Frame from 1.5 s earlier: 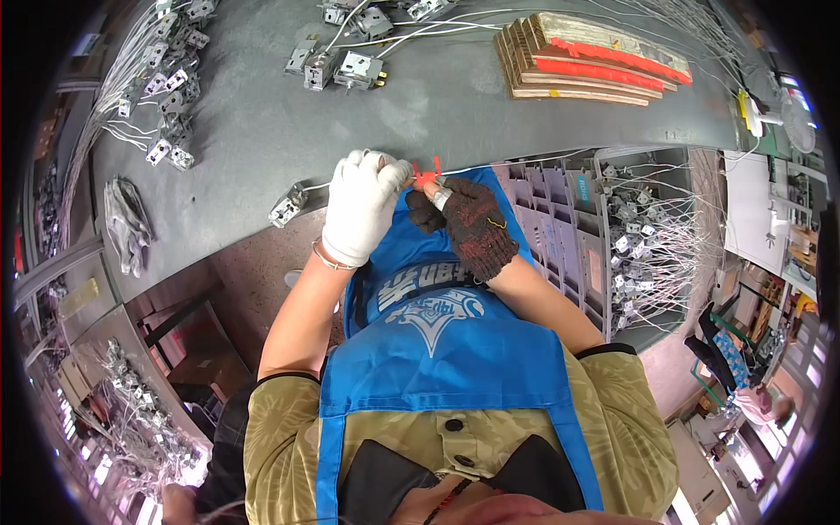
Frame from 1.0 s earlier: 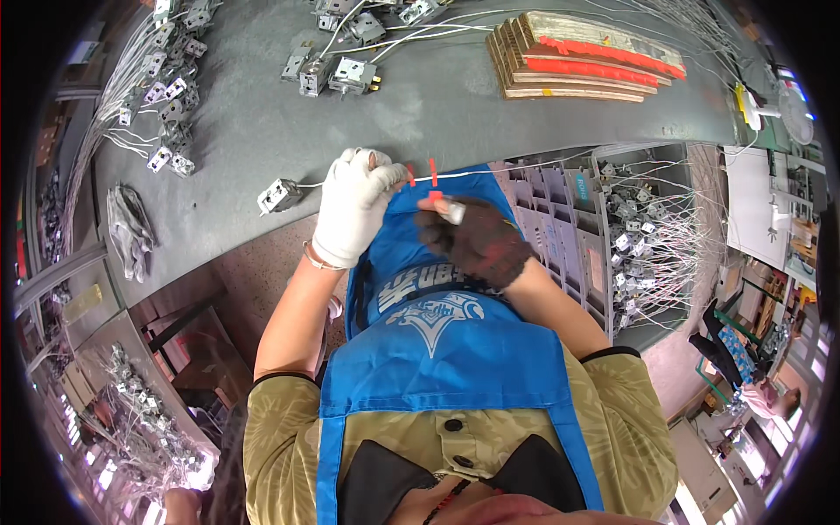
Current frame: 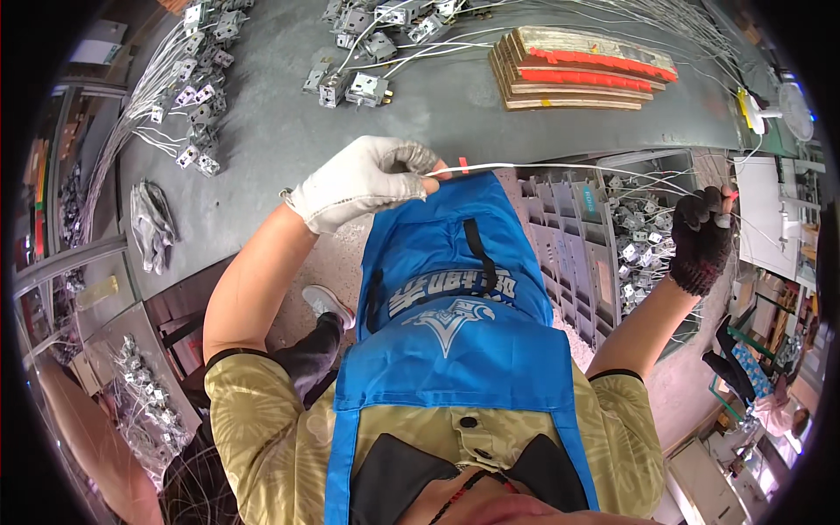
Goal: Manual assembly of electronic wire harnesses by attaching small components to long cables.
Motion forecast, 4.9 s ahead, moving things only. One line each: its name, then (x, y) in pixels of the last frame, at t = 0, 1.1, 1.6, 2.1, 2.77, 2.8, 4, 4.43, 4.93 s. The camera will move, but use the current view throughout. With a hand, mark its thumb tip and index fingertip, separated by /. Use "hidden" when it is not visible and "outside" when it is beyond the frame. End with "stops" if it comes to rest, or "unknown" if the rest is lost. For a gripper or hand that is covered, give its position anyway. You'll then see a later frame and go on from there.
metal thermostat with long wire: (291, 198) (299, 217) (310, 178) (301, 176) (322, 182) (322, 181) (309, 179) (310, 173) (557, 198)
small piece of red tape: (732, 194) (753, 180) (753, 174) (755, 179) (764, 180) (768, 184) (758, 185) (739, 175) (616, 187)
left hand: (434, 186)/(439, 177) (426, 181)/(420, 176) (427, 176)/(424, 163) (431, 160)/(406, 158) (430, 184)/(448, 172) (430, 187)/(449, 176) (432, 175)/(452, 143) (422, 165)/(434, 143) (524, 196)/(540, 192)
right hand: (732, 205)/(724, 187) (748, 186)/(736, 163) (755, 186)/(743, 162) (752, 188)/(742, 168) (765, 197)/(748, 173) (769, 202)/(753, 179) (756, 192)/(745, 175) (738, 182)/(727, 165) (613, 201)/(596, 191)

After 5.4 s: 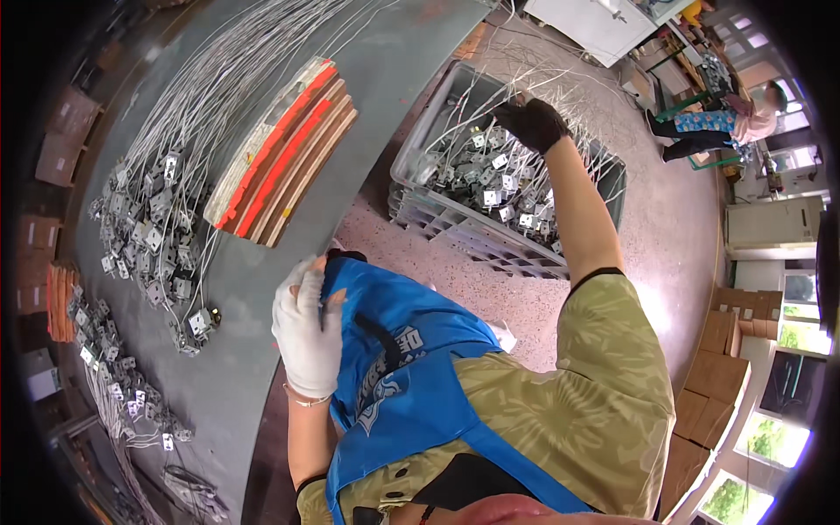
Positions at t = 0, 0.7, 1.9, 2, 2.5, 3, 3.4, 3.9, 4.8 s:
metal thermostat with long wire: (186, 340) (186, 340) (214, 388) (223, 373) (208, 386) (231, 413) (237, 407) (252, 414) (265, 414)
small piece of red tape: (414, 169) (454, 131) (428, 65) (437, 57) (468, 28) hidden hidden hidden (365, 174)
left hand: (335, 298)/(316, 263) (225, 270)/(215, 263) (222, 413)/(208, 392) (234, 398)/(224, 376) (275, 340)/(253, 324) (279, 327)/(272, 326) (273, 333)/(266, 332) (277, 353)/(271, 350) (285, 357)/(278, 357)
right hand: (500, 126)/(501, 120) (454, 134)/(447, 137) (452, 90)/(419, 70) (517, 54)/(500, 38) (480, 40)/(462, 36) (412, 79)/(422, 73) (423, 70)/(432, 68) (437, 69)/(442, 65) (376, 182)/(369, 174)

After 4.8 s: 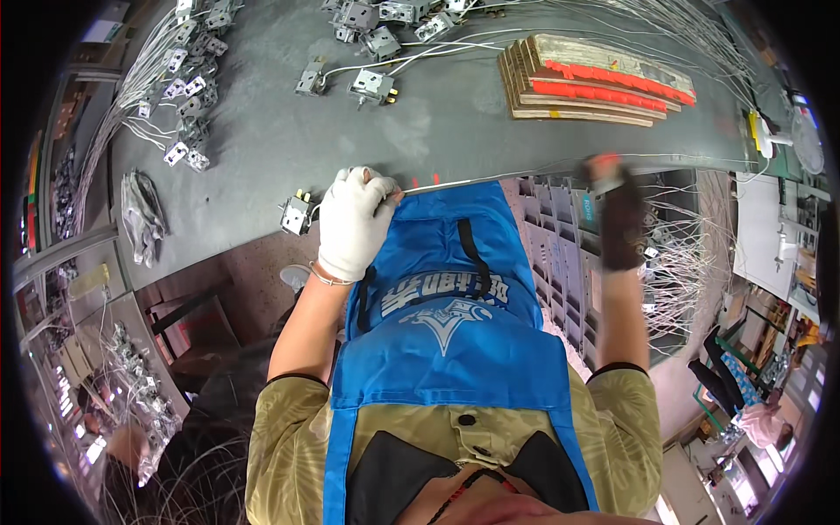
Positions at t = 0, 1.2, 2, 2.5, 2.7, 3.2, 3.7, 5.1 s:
metal thermostat with long wire: (297, 214) (297, 210) (299, 210) (299, 209) (297, 210) (289, 217) (290, 210) (296, 183)
small piece of red tape: (606, 160) (445, 183) (426, 192) hidden hidden hidden hidden hidden
left hand: (395, 197)/(391, 190) (400, 198)/(396, 194) (399, 200)/(400, 194) (399, 199)/(398, 191) (400, 199)/(399, 191) (386, 207)/(408, 193) (422, 201)/(424, 193) (404, 203)/(426, 190)
right hand: (609, 175)/(606, 162) (445, 203)/(453, 201) (425, 196)/(414, 203) (424, 207)/(424, 209) (430, 219)/(424, 225) (657, 174)/(635, 151) (674, 176)/(659, 156) (796, 258)/(786, 239)

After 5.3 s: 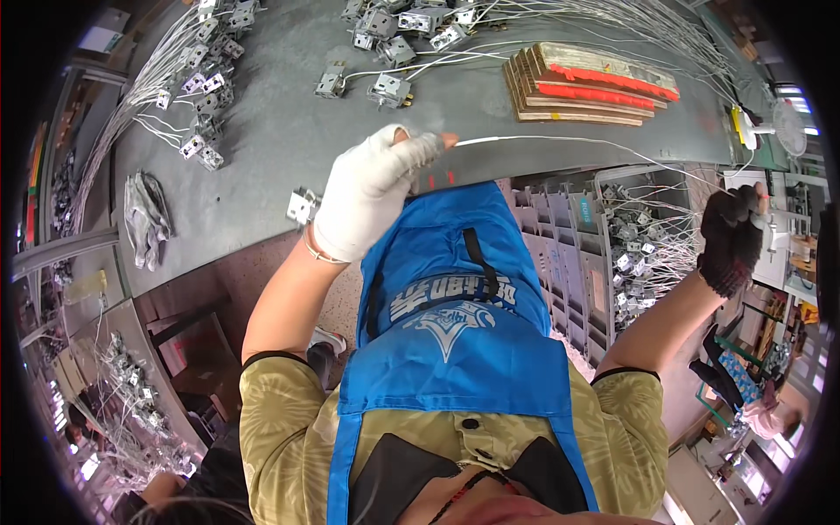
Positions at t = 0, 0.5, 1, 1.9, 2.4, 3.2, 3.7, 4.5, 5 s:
metal thermostat with long wire: (303, 206) (324, 181) (519, 173) hidden hidden hidden hidden hidden hidden
metal thermostat with long wire: hidden hidden hidden outside (320, 173) (303, 167) (311, 165) (311, 188) (288, 234)
left hand: (419, 165)/(441, 145) (425, 162)/(425, 153) (421, 80)/(416, 69) (449, 7)/(438, 8) (407, 179)/(409, 174) (410, 183)/(409, 175) (393, 182)/(393, 174) (409, 196)/(410, 188) (412, 204)/(409, 195)
right hand: (763, 201)/(758, 191) (731, 181)/(718, 157) (734, 205)/(721, 191) (686, 206)/(676, 197) (688, 152)/(697, 147) (671, 138)/(672, 140) (686, 140)/(689, 148) (687, 152)/(692, 154) (701, 155)/(701, 154)

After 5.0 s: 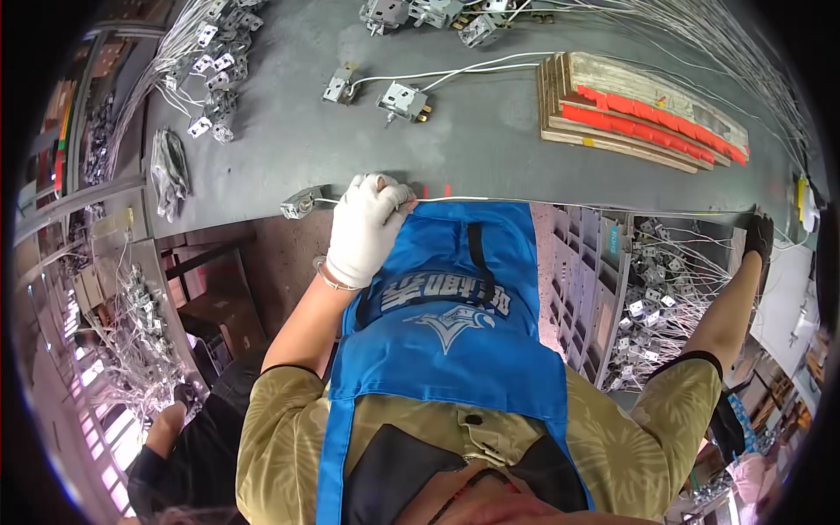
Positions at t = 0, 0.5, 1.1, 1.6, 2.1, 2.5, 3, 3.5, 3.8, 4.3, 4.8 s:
small piece of red tape: hidden hidden hidden hidden hidden hidden (696, 150) (608, 211) (447, 207) (441, 197) (447, 212)
left hand: (411, 206)/(408, 197) (414, 203)/(409, 198) (413, 203)/(416, 198) (411, 202)/(415, 199) (411, 203)/(412, 198) (411, 199)/(408, 195) (408, 199)/(406, 194) (411, 201)/(412, 197) (416, 200)/(417, 197) (413, 201)/(418, 196) (413, 198)/(425, 189)
right hand: (756, 214)/(757, 212) (765, 210)/(774, 211) (455, 204)/(441, 209) (455, 197)/(439, 209) (467, 211)/(456, 236) (674, 164)/(657, 163) (702, 142)/(689, 146) (600, 216)/(592, 223) (445, 213)/(434, 220) (438, 201)/(430, 210) (440, 218)/(431, 225)

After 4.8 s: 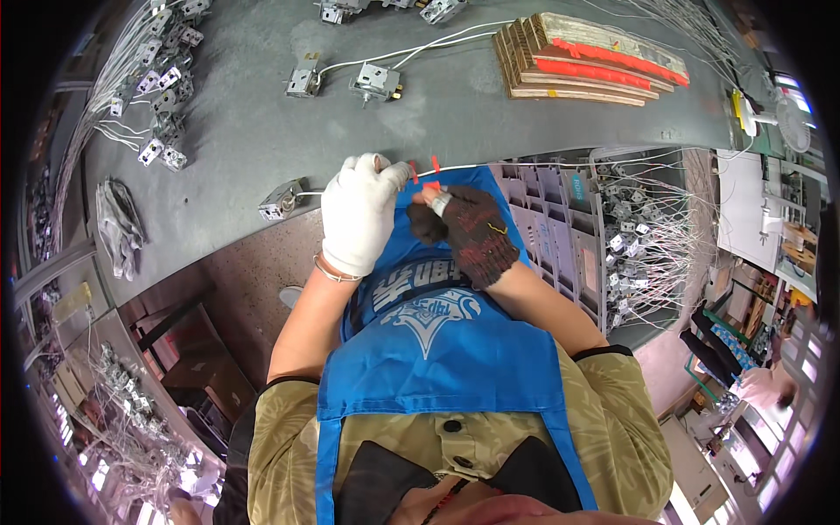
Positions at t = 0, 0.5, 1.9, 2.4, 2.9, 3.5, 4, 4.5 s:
metal thermostat with long wire: (281, 199) (276, 202) (300, 211) (310, 205) (311, 202) (466, 155) (589, 189) hidden
small piece of red tape: (432, 188) (699, 170) (786, 180) (797, 207) (776, 205) (765, 220) (693, 225) (649, 229)
left hand: (393, 183)/(405, 170) (394, 191)/(403, 178) (461, 206)/(479, 195) (465, 173)/(482, 161) (459, 167)/(475, 140) (442, 153)/(442, 146) (624, 195)/(638, 183) (385, 110)/(400, 95)
right hand: (427, 195)/(417, 206) (700, 183)/(691, 160) (783, 202)/(772, 172) (786, 208)/(778, 179) (769, 203)/(762, 182) (764, 221)/(759, 203) (714, 241)/(720, 237) (646, 224)/(641, 220)

